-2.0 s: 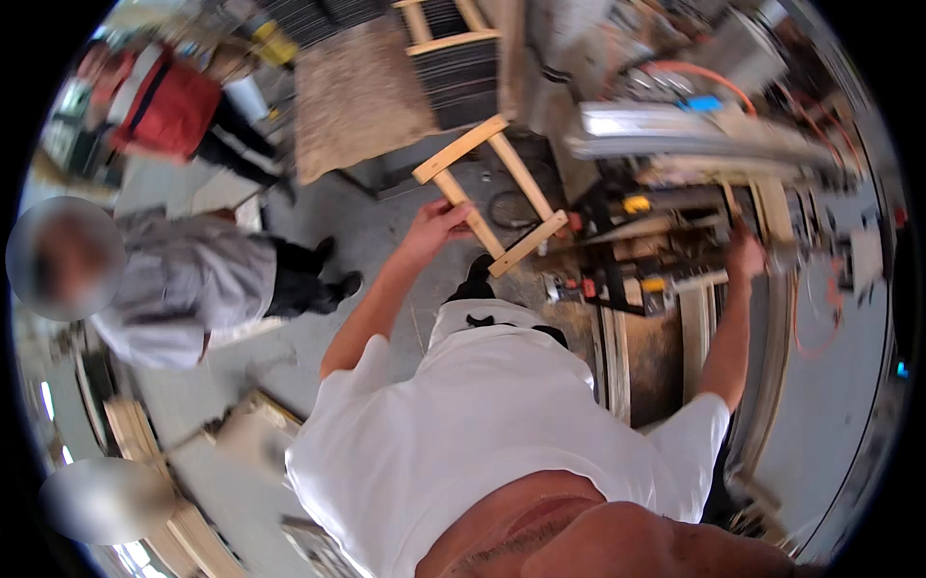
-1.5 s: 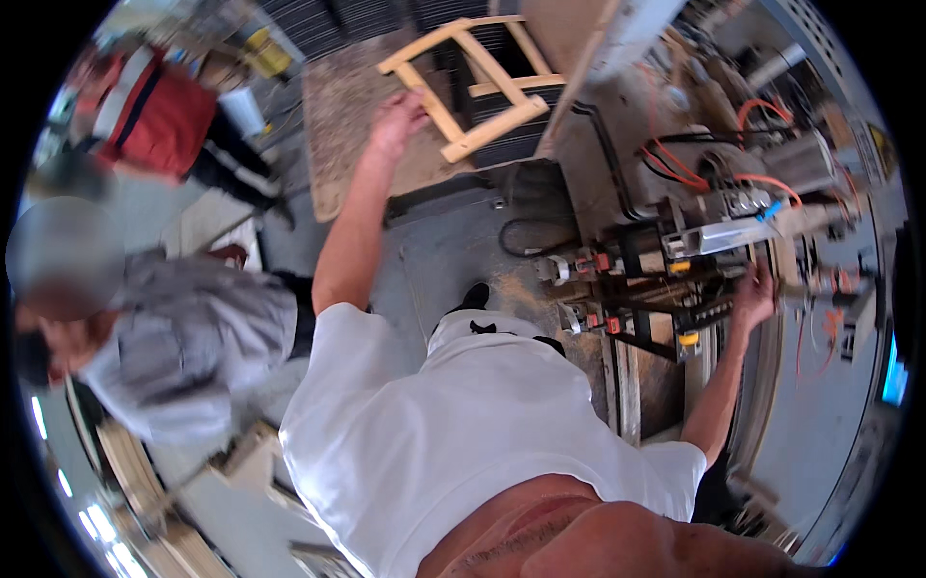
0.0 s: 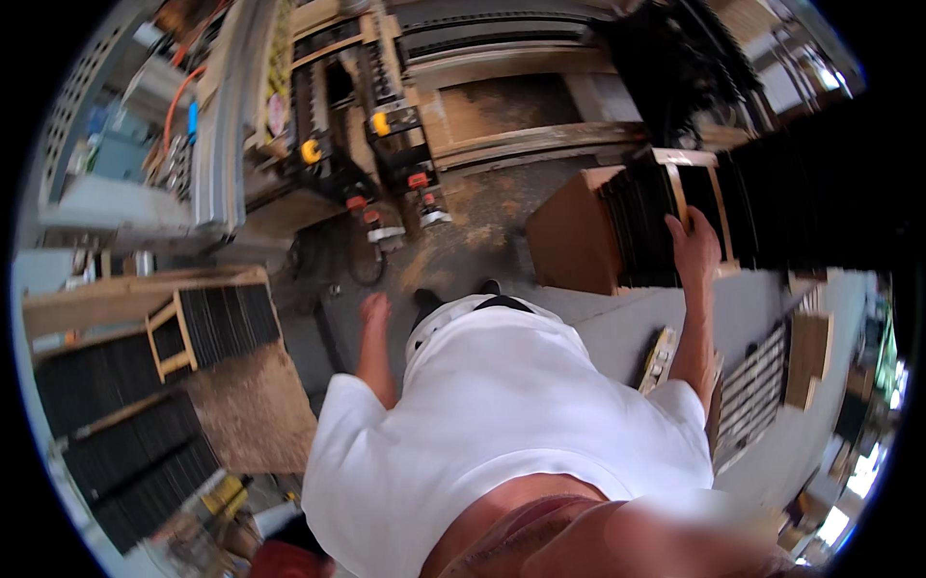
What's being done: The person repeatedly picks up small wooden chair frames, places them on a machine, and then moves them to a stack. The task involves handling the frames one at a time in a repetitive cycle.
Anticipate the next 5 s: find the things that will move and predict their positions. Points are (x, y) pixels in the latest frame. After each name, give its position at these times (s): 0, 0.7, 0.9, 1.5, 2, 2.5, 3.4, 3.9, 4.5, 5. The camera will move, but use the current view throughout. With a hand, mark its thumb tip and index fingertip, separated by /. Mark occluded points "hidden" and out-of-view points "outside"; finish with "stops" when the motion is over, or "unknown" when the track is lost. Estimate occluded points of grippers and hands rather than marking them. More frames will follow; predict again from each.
small wooden chair frame: (333, 35) (333, 35) (328, 41) (331, 116) (343, 203) (343, 233) (275, 319) (179, 364) (168, 347) (170, 341)
small wooden chair frame: (696, 211) (654, 122) (598, 93) (351, 51) (328, 47) (319, 47) (322, 43) (330, 44) stops
left hand: (383, 291)/(385, 292) (332, 79)/(339, 83) (329, 58)/(340, 64) (348, 148)/(357, 145) (357, 249)/(367, 242) (356, 261)/(365, 259) (297, 345)/(301, 335) (183, 390)/(188, 385) (194, 324)/(176, 328) (195, 319)/(180, 319)
right hand: (671, 217)/(688, 208) (662, 166)/(669, 142) (607, 128)/(610, 104) (365, 72)/(354, 66) (333, 69)/(321, 68) (332, 61)/(320, 60) (334, 56)/(320, 49) (312, 123)/(307, 118) (383, 170)/(383, 163) (499, 177)/(497, 168)

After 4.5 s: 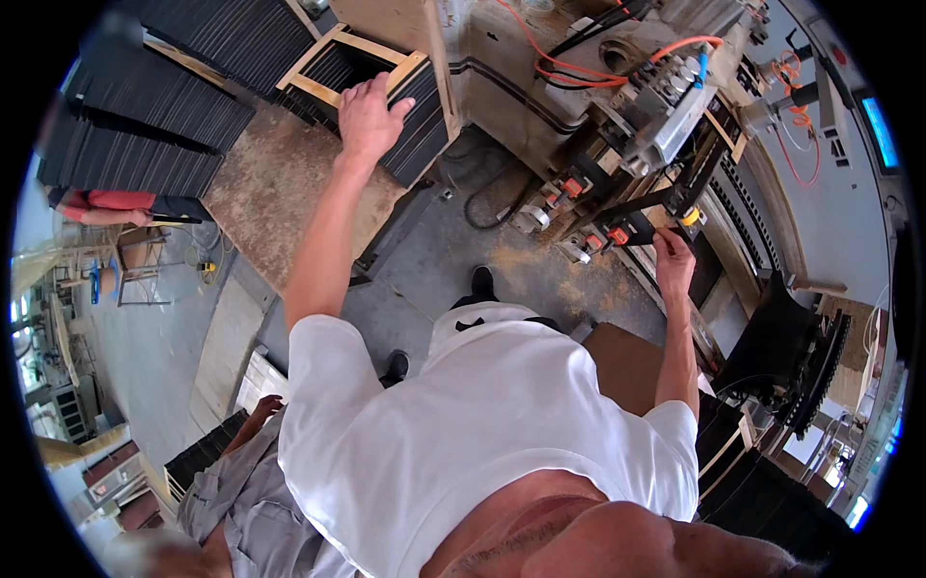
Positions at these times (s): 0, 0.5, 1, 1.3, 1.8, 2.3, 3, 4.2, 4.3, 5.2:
small wooden chair frame: (723, 124) (723, 124) (723, 124) (723, 124) (713, 115) (691, 168) (602, 226) (497, 199) (438, 185) (341, 69)
small wooden chair frame: (723, 460) (723, 460) (712, 455) (715, 456) (763, 391) (734, 175) (709, 108) (714, 109) (709, 106) (730, 129)
left hand: (402, 96)/(380, 74) (401, 92)/(387, 72) (532, 194)/(528, 181) (633, 207)/(631, 198) (696, 113)/(687, 118) (664, 177)/(664, 180) (563, 251)/(564, 252) (461, 242)/(464, 235) (407, 222)/(414, 214) (365, 90)/(345, 88)
right hand: (658, 237)/(660, 231) (695, 337)/(698, 330) (707, 457)/(718, 455) (707, 459)/(715, 458) (753, 409)/(764, 402) (730, 204)/(732, 194) (702, 127)/(696, 111) (708, 124)/(704, 112) (710, 124)/(709, 110) (671, 207)/(672, 196)

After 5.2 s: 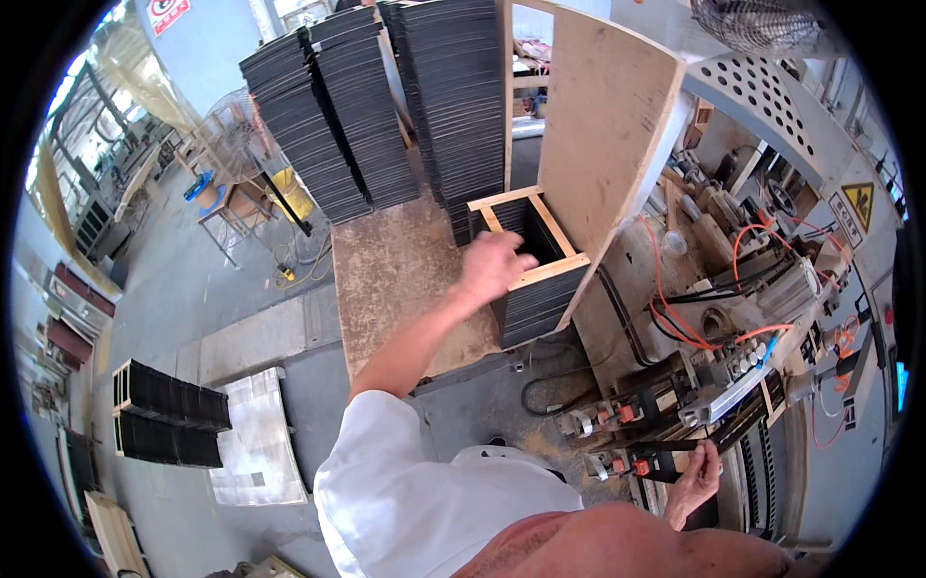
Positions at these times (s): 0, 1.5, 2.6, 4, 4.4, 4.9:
left hand: (533, 262)/(519, 249) (560, 281)/(545, 269) (567, 275)/(553, 255) (547, 402)/(553, 398) (595, 489)/(598, 483) (651, 487)/(652, 486)
right hand: (700, 452)/(704, 444) (629, 472)/(647, 439) (635, 481)/(648, 457) (622, 515)/(626, 505) outside outside

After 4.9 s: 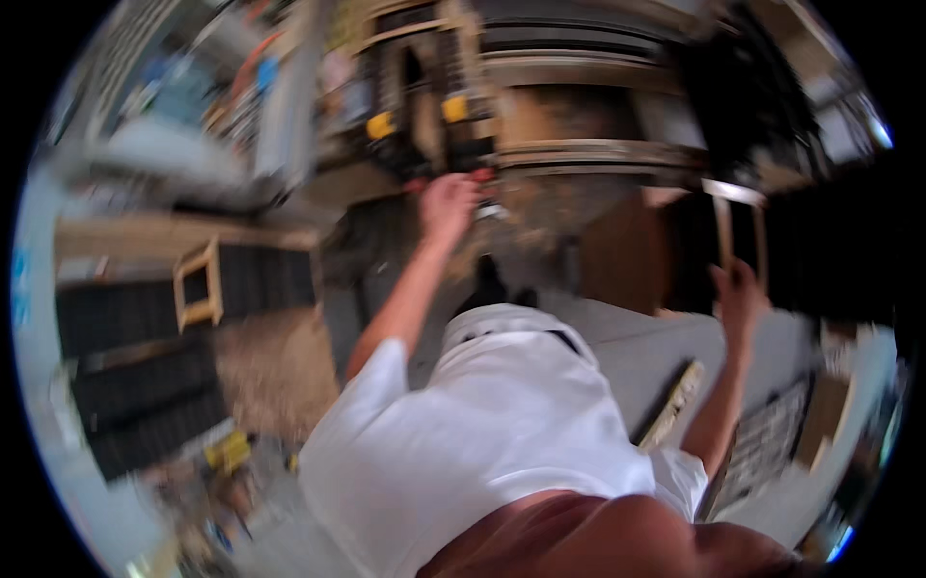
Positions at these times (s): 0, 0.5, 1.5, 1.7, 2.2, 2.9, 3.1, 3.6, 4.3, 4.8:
small wooden chair frame: (409, 20) (395, 23) (381, 211) (362, 231) (369, 241) (272, 308) (194, 325) (188, 292) stops
small wooden chair frame: (739, 243) (750, 219) (390, 30) (386, 28) (383, 24) (384, 27) (380, 24) (395, 25) stops
left hand: (438, 189)/(443, 186) (390, 42)/(399, 52) (392, 257)/(398, 255) (373, 273)/(380, 271) (384, 268)/(391, 266) (283, 343)/(288, 331) (198, 363)/(203, 350) (184, 317)/(200, 323) (217, 277)/(206, 276) (213, 272)/(198, 279)
right hand: (693, 246)/(704, 236) (734, 239)/(742, 228) (400, 48)/(391, 47) (398, 42)/(391, 42) (398, 39)/(392, 35) (397, 38)/(391, 32) (378, 27)/(376, 19) (408, 162)/(406, 158) (441, 215)/(440, 208) (496, 187)/(490, 179)

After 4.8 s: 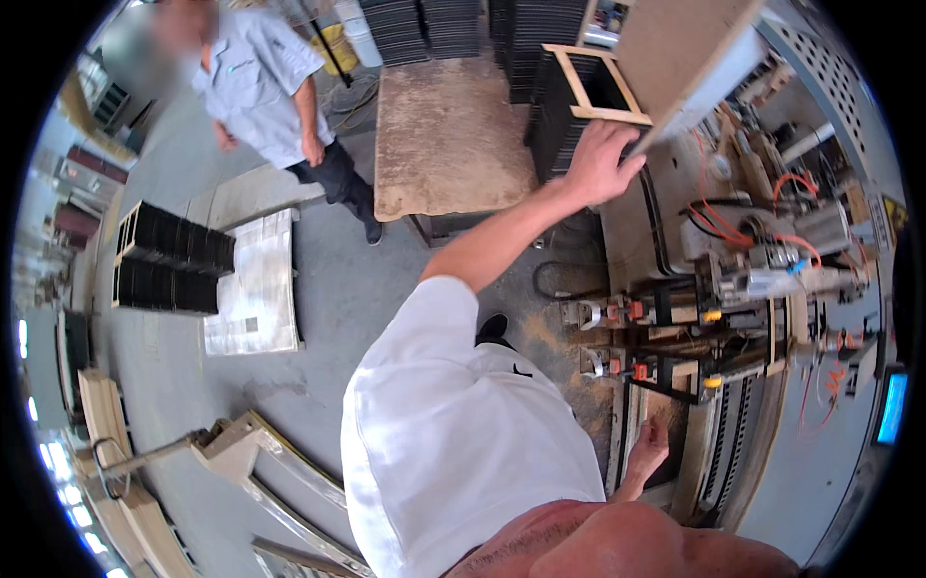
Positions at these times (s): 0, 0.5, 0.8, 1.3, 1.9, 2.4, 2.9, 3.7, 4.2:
small wooden chair frame: (778, 335) (778, 335) (778, 335) (778, 335) (758, 327) (678, 349) (639, 324) (614, 315) (585, 206)
small wooden chair frame: hidden outside outside outside (769, 408) (769, 324) (773, 317) (778, 316) (782, 326)
left hand: (641, 160)/(634, 137) (603, 360)/(606, 353) (637, 373)/(639, 369) (740, 336)/(734, 334) (742, 326)/(737, 331) (636, 345)/(634, 345) (605, 324)/(601, 326) (597, 317)/(592, 316) (550, 216)/(554, 214)
right hand: (648, 423)/(654, 416) (625, 574)/outside (576, 572)/outside outside (742, 428)/(750, 420) (755, 335)/(758, 324) (764, 329)/(765, 316) (767, 325)/(771, 313) (775, 332)/(780, 327)

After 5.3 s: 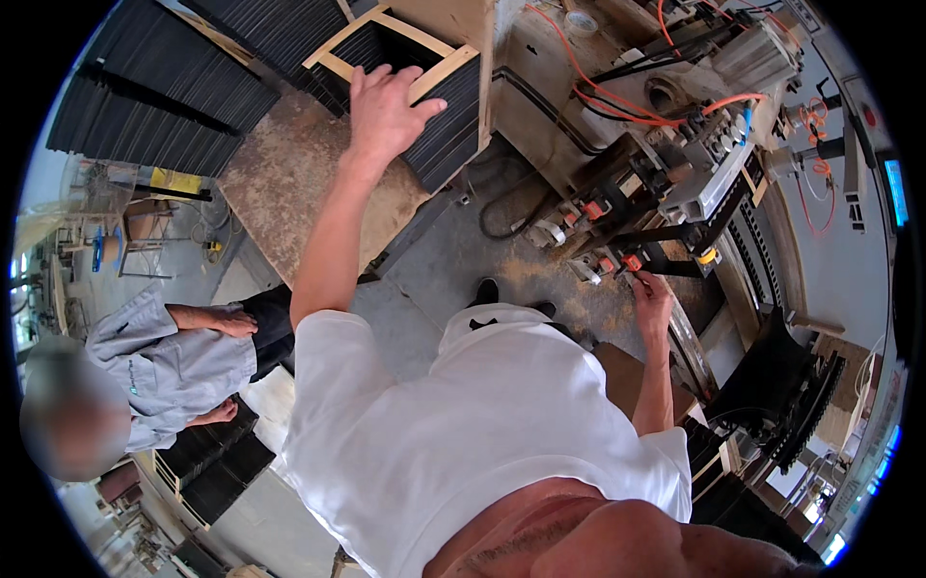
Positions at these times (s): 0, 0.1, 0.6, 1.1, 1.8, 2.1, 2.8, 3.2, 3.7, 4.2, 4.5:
small wooden chair frame: (754, 173) (754, 173) (754, 173) (751, 168) (747, 162) (737, 159) (667, 277) (631, 274) (627, 271) (599, 275) (438, 191)
small wooden chair frame: (715, 465) (715, 465) (715, 465) (698, 480) (741, 451) (771, 327) (732, 158) (733, 146) (735, 147) (733, 142) (748, 154)
left hand: (438, 102)/(419, 70) (436, 102)/(420, 73) (492, 138)/(483, 121) (632, 296)/(632, 287) (727, 150)/(710, 153) (712, 150)/(706, 154) (600, 283)/(602, 279) (574, 280)/(574, 281) (573, 277)/(570, 278) (518, 295)/(516, 279) (355, 212)/(364, 199)
right hand: (637, 281)/(638, 272) (635, 288)/(638, 278) (676, 368)/(686, 357) (679, 476)/(688, 477) (717, 465)/(727, 462) (749, 360)/(759, 352) (724, 180)/(719, 165) (729, 164)/(722, 149) (731, 163)/(724, 148) (735, 167)/(730, 153) (739, 155)/(744, 142)

